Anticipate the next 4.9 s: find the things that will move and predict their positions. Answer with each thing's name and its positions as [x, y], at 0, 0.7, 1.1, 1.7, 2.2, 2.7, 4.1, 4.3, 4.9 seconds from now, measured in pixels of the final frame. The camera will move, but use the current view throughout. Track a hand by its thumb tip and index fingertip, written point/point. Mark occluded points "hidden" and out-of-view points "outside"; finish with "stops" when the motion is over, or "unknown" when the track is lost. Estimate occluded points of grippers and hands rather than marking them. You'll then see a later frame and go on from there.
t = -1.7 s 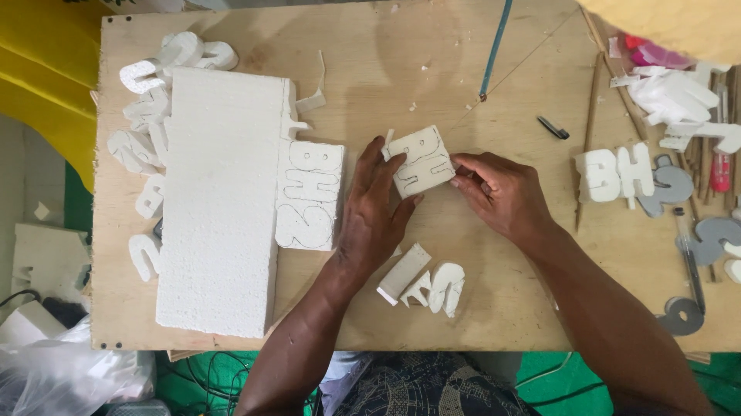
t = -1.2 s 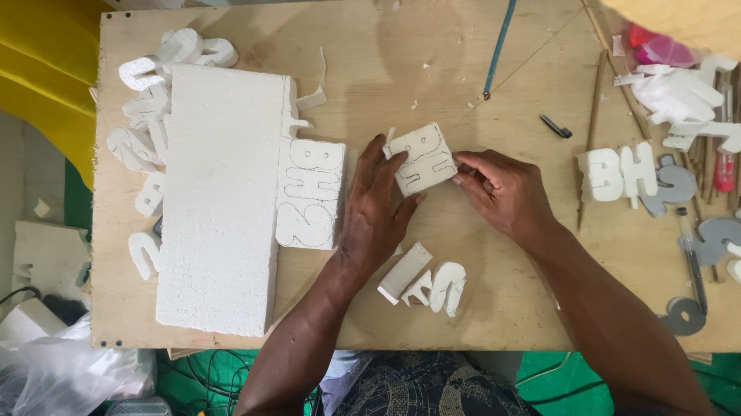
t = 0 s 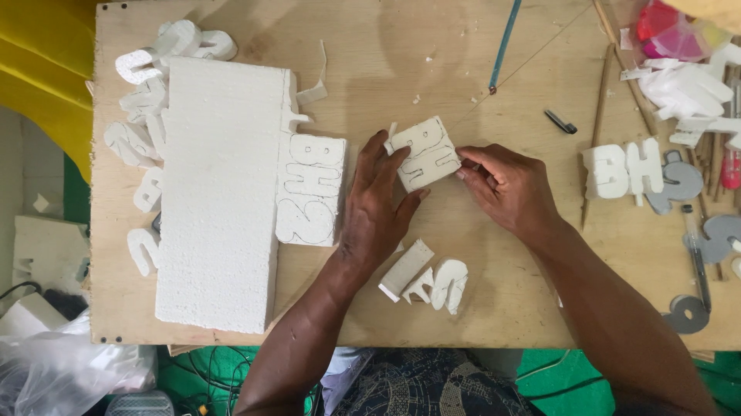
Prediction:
small white foam block with BH outline: [425, 154] [422, 154] [421, 156] [419, 162] [424, 188] [475, 181] [470, 190] [465, 192] [455, 201]
left hand: [421, 187]/[408, 150] [421, 190]/[405, 152] [419, 192]/[403, 154] [419, 197]/[398, 151] [429, 231]/[395, 163] [423, 202]/[408, 177] [383, 161]/[380, 142] [423, 192]/[419, 162] [416, 182]/[423, 160]
right hand: [462, 167]/[454, 149] [461, 166]/[453, 150] [460, 166]/[451, 150] [460, 169]/[447, 154] [460, 189]/[450, 171] [516, 156]/[504, 151] [506, 161]/[496, 157] [500, 167]/[495, 161] [487, 192]/[488, 183]

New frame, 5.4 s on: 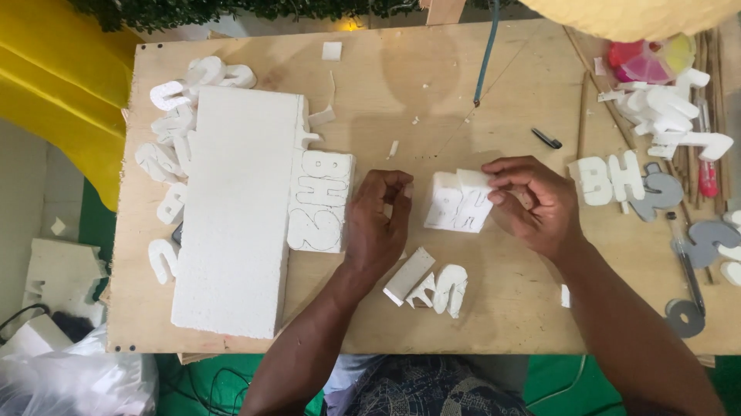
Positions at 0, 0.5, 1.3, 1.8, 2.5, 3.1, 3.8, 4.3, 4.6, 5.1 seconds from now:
small white foam block with BH outline: [460, 202] [445, 193] [442, 193] [441, 190] [443, 188] [443, 186] [442, 185] [443, 183] stops
left hand: [403, 187]/[407, 183] [413, 197]/[402, 205] [428, 212]/[414, 178] [426, 210]/[411, 173] [429, 210]/[415, 172] [427, 213]/[416, 172] [427, 212]/[416, 175] [428, 211]/[417, 172] stops
right hand: [487, 192]/[491, 184] [478, 187]/[475, 165] [463, 227]/[462, 177] [461, 222]/[459, 177] [464, 219]/[460, 178] [466, 215]/[462, 176] [466, 215]/[460, 175] [466, 211]/[459, 172] stops

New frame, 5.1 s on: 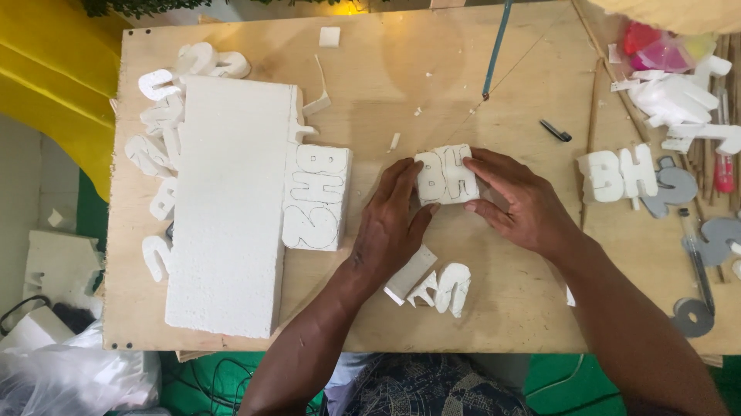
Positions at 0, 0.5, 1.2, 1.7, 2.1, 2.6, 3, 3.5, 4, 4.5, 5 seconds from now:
left hand: [430, 202]/[418, 163] [430, 199]/[418, 159] [430, 198]/[418, 157] [430, 195]/[419, 157] [429, 194]/[419, 154] [429, 194]/[419, 154] [428, 193]/[419, 154] [429, 191]/[418, 153] stops

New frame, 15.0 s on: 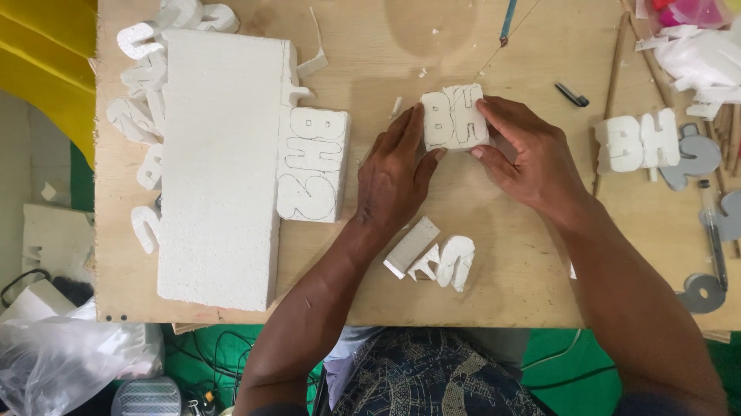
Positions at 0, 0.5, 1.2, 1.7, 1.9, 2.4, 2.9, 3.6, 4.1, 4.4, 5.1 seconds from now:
small white foam block with BH outline: [454, 118] [455, 118] [454, 120] [456, 120] [456, 121] [455, 122] [454, 123] [454, 126] [453, 127] [454, 130] [454, 135]
left hand: [439, 148]/[420, 104] [437, 149]/[419, 107] [438, 148]/[419, 108] [438, 150]/[420, 108] [438, 151]/[420, 109] [437, 152]/[419, 110] [437, 153]/[421, 111] [437, 157]/[421, 112] [437, 157]/[421, 113] [435, 158]/[421, 114] [434, 163]/[423, 117]
right hand: [477, 146]/[478, 104] [476, 145]/[479, 104] [474, 147]/[477, 105] [475, 149]/[477, 107] [474, 150]/[477, 107] [475, 150]/[477, 108] [472, 152]/[477, 110] [472, 155]/[477, 114] [472, 157]/[478, 115] [474, 161]/[480, 120] [471, 168]/[481, 128]

